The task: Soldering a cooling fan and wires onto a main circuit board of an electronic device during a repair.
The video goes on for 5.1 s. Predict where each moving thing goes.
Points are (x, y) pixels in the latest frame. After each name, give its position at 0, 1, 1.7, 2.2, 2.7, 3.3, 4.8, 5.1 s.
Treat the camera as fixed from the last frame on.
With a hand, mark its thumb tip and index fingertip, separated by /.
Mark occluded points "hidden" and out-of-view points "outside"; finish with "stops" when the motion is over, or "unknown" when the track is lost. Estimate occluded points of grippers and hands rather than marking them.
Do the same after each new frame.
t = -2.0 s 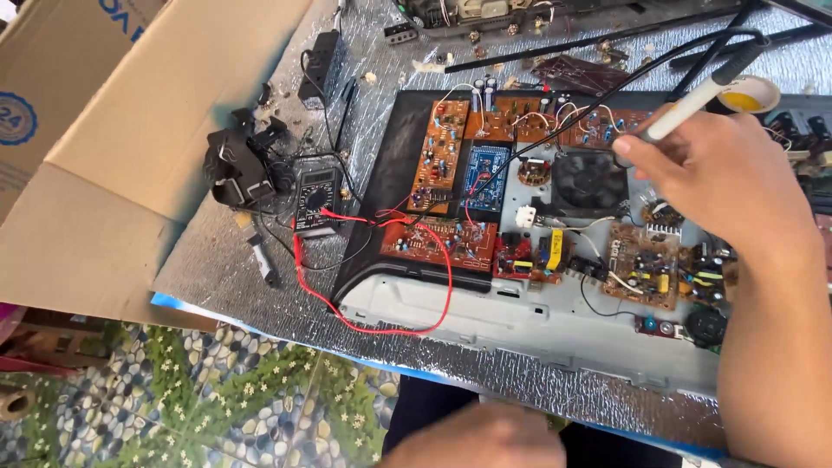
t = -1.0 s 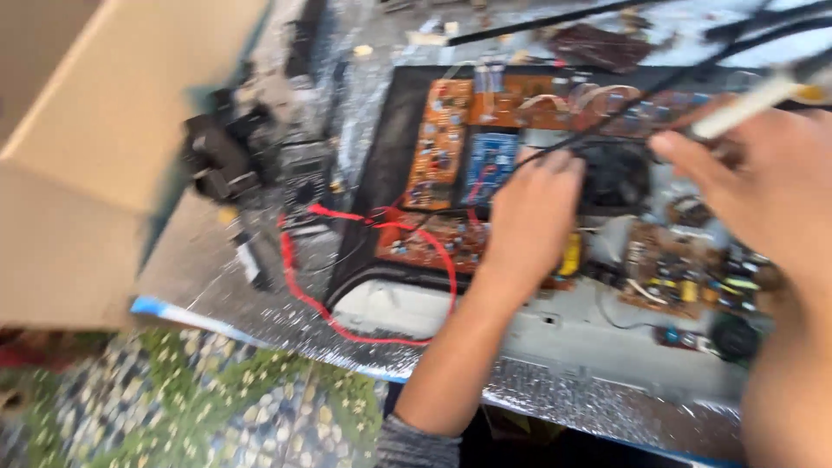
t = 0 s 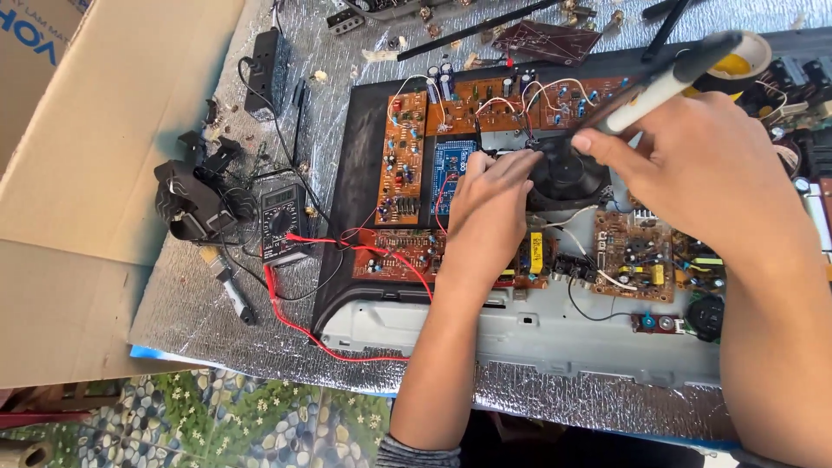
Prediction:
left hand: (520, 185)/(540, 152) (511, 194)/(536, 176) (513, 191)/(532, 182) (511, 194)/(531, 182) (512, 186)/(534, 159) (516, 185)/(531, 156) (538, 196)/(533, 154) (538, 194)/(537, 150)
right hand: (590, 139)/(625, 145) (593, 133)/(621, 140) (582, 138)/(626, 160) (585, 138)/(605, 143) (586, 137)/(625, 153) (587, 131)/(621, 145) (591, 130)/(633, 143) (585, 133)/(610, 141)

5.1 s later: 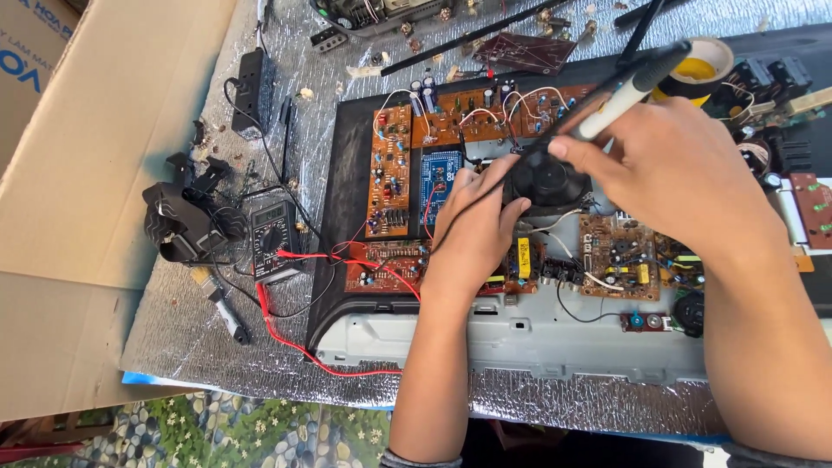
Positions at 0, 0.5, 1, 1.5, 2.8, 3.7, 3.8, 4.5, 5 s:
white and grey soldering iron: (607, 113) (609, 112) (607, 109) (620, 97) (610, 100) (600, 105) (603, 105) (610, 96) (603, 96)
right hand: (565, 141)/(590, 148) (565, 145)/(608, 157) (564, 146)/(596, 152) (566, 144)/(604, 155) (562, 143)/(605, 170) (561, 138)/(602, 140) (562, 140)/(598, 150) (562, 140)/(597, 158) (564, 140)/(601, 148)

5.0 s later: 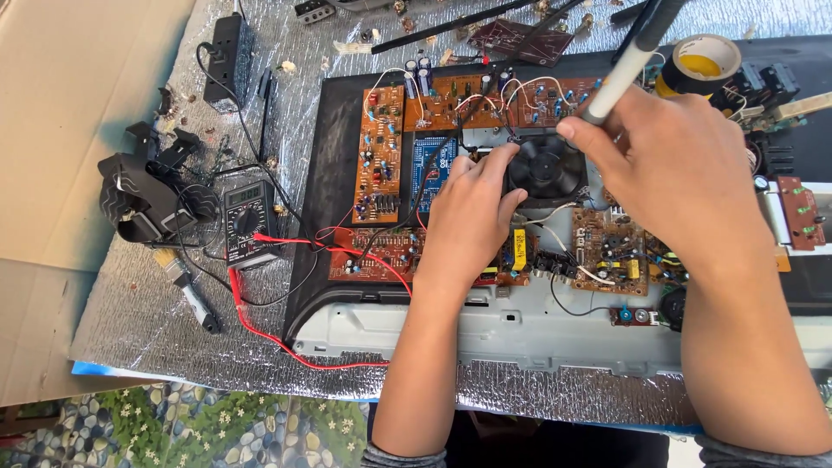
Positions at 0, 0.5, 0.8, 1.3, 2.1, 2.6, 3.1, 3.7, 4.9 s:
white and grey soldering iron: (612, 88) (623, 97) (633, 89) (623, 94) (612, 103) (619, 109) (631, 88) (617, 96) (619, 108)
left hand: (523, 195)/(514, 151) (521, 195)/(515, 151) (522, 195)/(515, 151) (521, 195)/(514, 151) (521, 199)/(513, 155) (523, 196)/(517, 153) (527, 195)/(529, 158) (526, 198)/(532, 170) (527, 198)/(527, 164)
right hand: (570, 131)/(605, 143) (572, 132)/(609, 162) (575, 130)/(611, 146) (576, 125)/(609, 145) (571, 140)/(604, 157) (578, 139)/(586, 136) (578, 130)/(605, 150) (574, 139)/(595, 150) (577, 133)/(592, 142)

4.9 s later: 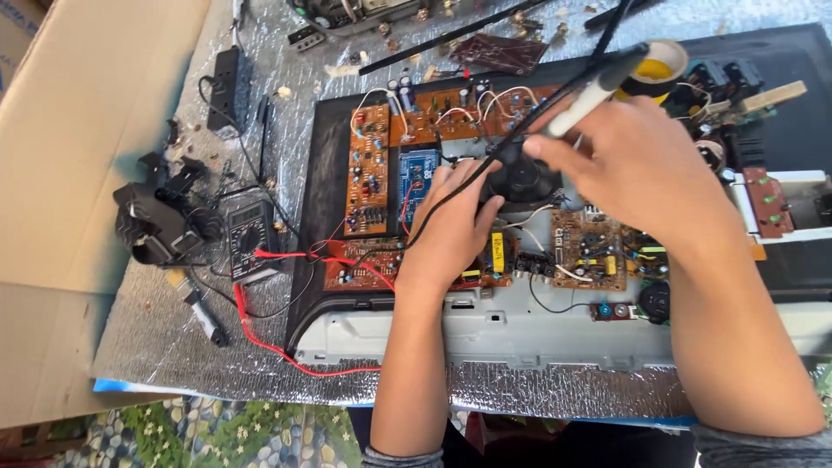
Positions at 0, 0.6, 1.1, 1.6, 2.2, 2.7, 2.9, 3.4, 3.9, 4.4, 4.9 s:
white and grey soldering iron: (573, 112) (588, 90) (582, 98) (576, 110) (586, 89) (587, 91) (585, 89) (578, 95) (584, 89) (584, 83) (579, 101)
right hand: (536, 137)/(554, 145) (540, 134)/(558, 139) (544, 135)/(566, 145) (539, 138)/(554, 142) (542, 133)/(567, 139) (544, 132)/(567, 140) (542, 135)/(567, 146) (540, 138)/(561, 149) (541, 135)/(566, 146) (539, 127)/(568, 136) (535, 129)/(562, 151)

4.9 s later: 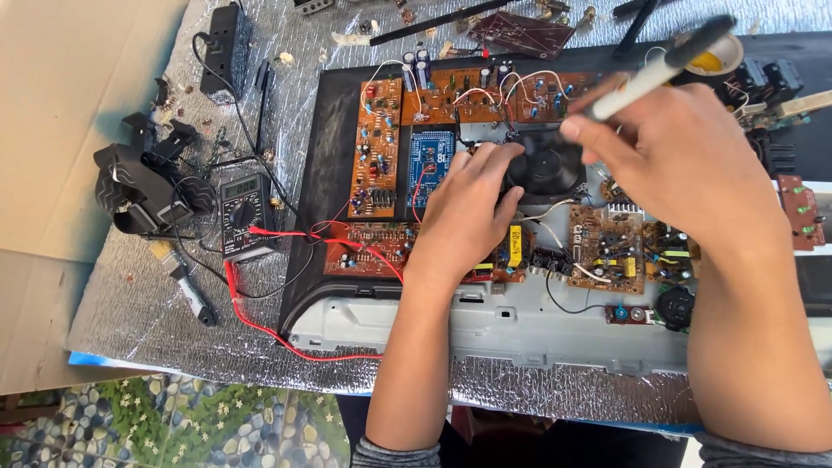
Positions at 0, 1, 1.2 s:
white and grey soldering iron: (627, 91) (633, 78) (634, 75)
right hand: (574, 118)/(599, 145) (584, 114)/(616, 147) (586, 115)/(614, 138)

